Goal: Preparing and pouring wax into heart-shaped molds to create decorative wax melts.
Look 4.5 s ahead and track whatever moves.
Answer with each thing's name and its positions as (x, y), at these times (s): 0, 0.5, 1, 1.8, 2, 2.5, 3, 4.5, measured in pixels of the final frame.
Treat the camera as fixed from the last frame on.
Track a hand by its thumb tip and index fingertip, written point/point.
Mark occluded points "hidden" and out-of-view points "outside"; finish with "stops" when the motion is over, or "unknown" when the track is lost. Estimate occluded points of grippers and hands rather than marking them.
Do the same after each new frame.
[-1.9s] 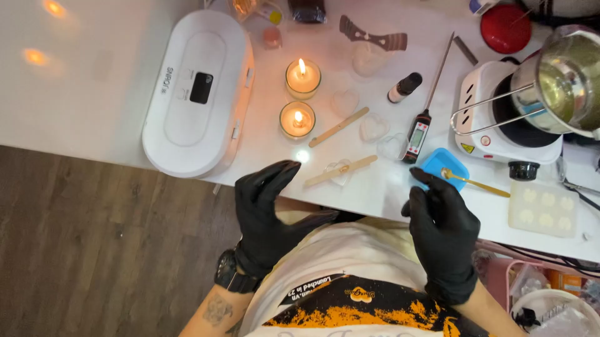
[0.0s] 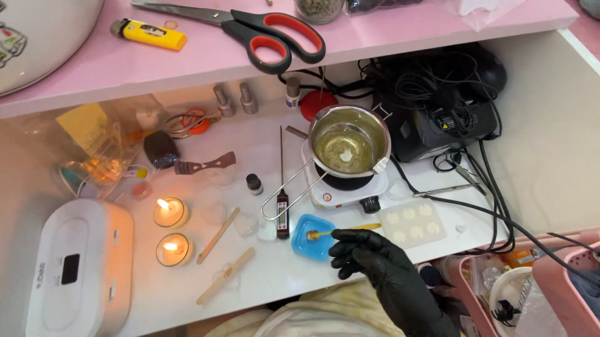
steel melting pot with wire handle: (349, 142) (349, 142) (375, 158) (366, 259) (352, 276) (329, 287) (324, 287) (320, 279)
right hand: (358, 251)/(338, 235) (319, 203)/(293, 196) (375, 217)/(358, 221) outside outside outside outside outside

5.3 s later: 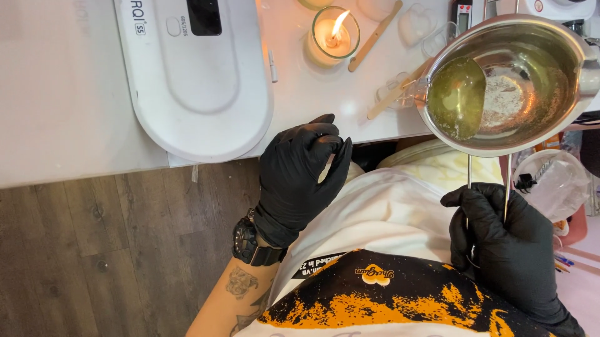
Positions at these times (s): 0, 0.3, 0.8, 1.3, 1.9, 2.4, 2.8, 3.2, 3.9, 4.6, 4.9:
steel melting pot with wire handle: (503, 86) (504, 85) (504, 84) (503, 83) (501, 82) (499, 83) (507, 81) (528, 84) (508, 82) (501, 81) (503, 82)
right hand: (467, 194)/(449, 205) (468, 194)/(450, 204) (468, 192)/(449, 203) (468, 193)/(451, 203) (468, 193)/(451, 203) (468, 192)/(450, 202) (481, 195)/(459, 200) (491, 201)/(466, 208) (469, 193)/(450, 202) stops

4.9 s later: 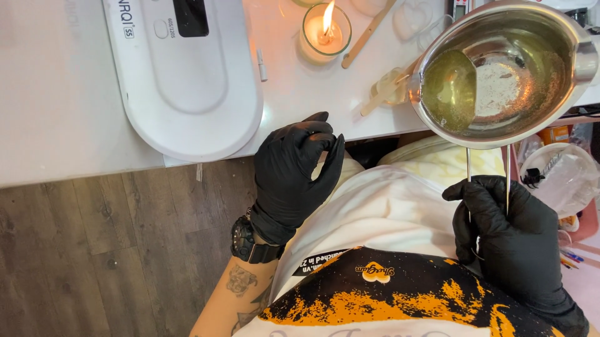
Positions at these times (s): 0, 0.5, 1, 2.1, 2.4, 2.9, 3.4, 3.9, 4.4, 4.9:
steel melting pot with wire handle: (501, 75) (507, 75) outside outside outside stops
wooden wick-holder stick: (368, 33) (368, 33) (368, 33) (368, 33) (368, 33) (368, 33) (376, 23) (370, 34) (392, 36) (460, 4)
left hand: (335, 144)/(329, 142) (336, 143)/(330, 140) (334, 135)/(330, 136) (333, 159)/(335, 150) (328, 160)/(330, 145) (334, 165)/(336, 159) (328, 197)/(330, 182) (357, 132)/(357, 113) (390, 88)/(384, 61) (430, 40)/(410, 51)
right hand: (469, 189)/(451, 198) (476, 191)/(455, 198) (588, 196)/(545, 211) outside outside (561, 169)/(534, 149) (394, 25)/(383, 13) (386, 23)/(390, 15) (411, 22)/(414, 9) outside

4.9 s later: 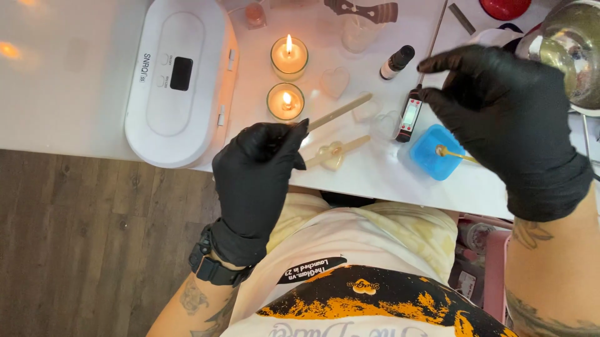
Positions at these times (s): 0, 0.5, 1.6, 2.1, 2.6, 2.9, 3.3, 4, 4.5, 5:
wooden wick-holder stick: (333, 115) (303, 140) (285, 161) (289, 164) (283, 165) (288, 163) (318, 140) (338, 148) (296, 154) (297, 154)
clear heart-shaped mold: (366, 110) (368, 105) (353, 64) (362, 68) stops
clear heart-shaped mold: (387, 126) (387, 126) (387, 126) (387, 126) (391, 108) (347, 102) (343, 106) stops
left hand: (306, 133)/(301, 135) (270, 149)/(267, 160) (250, 175)/(249, 180) (248, 177)/(248, 189) (244, 178)/(242, 190) (250, 173)/(249, 184) (281, 154)/(283, 165) (298, 158)/(301, 165) (257, 170)/(259, 175) (257, 170)/(258, 176)
right hand: (414, 100)/(418, 74) (366, 121)/(385, 93) (348, 67)/(349, 48) (397, 143)/(395, 108) (393, 128)/(395, 89) (348, 121)/(349, 84) (373, 139)/(362, 111) (372, 119)/(364, 102) (325, 77)/(310, 72) (336, 78)/(334, 74)

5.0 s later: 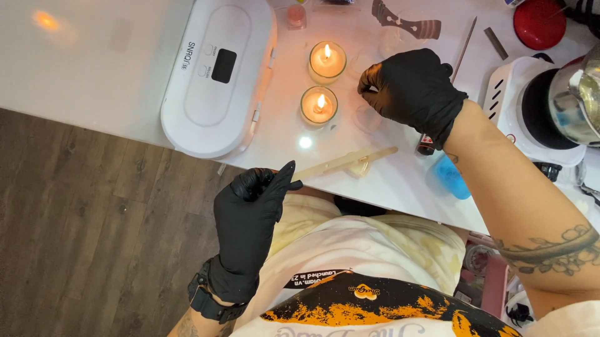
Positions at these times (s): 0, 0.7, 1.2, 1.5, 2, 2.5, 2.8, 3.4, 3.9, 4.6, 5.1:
wooden wick-holder stick: (330, 166) (336, 171) (347, 166) (372, 146) (373, 130) (367, 133) (366, 130) (364, 127) (362, 128) (367, 127) (370, 131)
short white candle wick: (373, 89) (408, 108) (436, 123) (453, 127) hidden hidden hidden hidden hidden hidden hidden
left hand: (288, 178)/(288, 183) (295, 181)/(293, 187) (304, 174)/(304, 185) (335, 152)/(336, 166) (349, 134)/(351, 150) (350, 134)/(351, 150) (350, 132)/(353, 148) (348, 130)/(341, 148) (324, 151)/(318, 155) (266, 188)/(269, 190) (279, 184)/(276, 176)
right hand: (368, 94)/(366, 90) (410, 119)/(421, 117) (426, 126)/(431, 123) (450, 147)/(455, 118) (413, 123)/(412, 110) (392, 127)/(388, 115) (386, 125)/(383, 115) (382, 121)/(381, 114) (379, 123)/(379, 115) (379, 135)/(373, 103) (377, 133)/(371, 108)

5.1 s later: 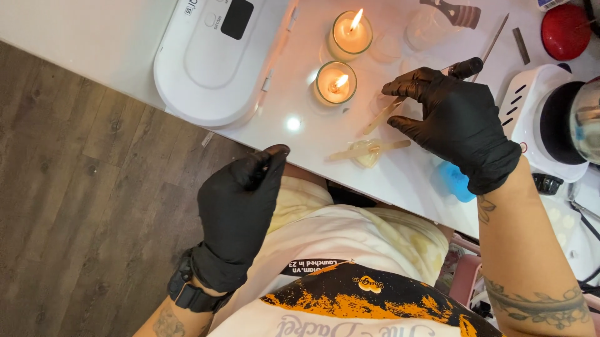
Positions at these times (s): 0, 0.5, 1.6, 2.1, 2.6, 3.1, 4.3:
left hand: (279, 160)/(276, 151) (353, 145)/(341, 131) (366, 138)/(356, 129) (360, 135)/(349, 138) (358, 136)/(345, 140) (354, 136)/(347, 139) (292, 169)/(298, 147)
right hand: (391, 117)/(389, 88) (400, 112)/(401, 94) (397, 117)/(397, 104) (394, 116)/(395, 103) (394, 115)/(395, 104) (394, 116)/(396, 105) (432, 127)/(435, 110)

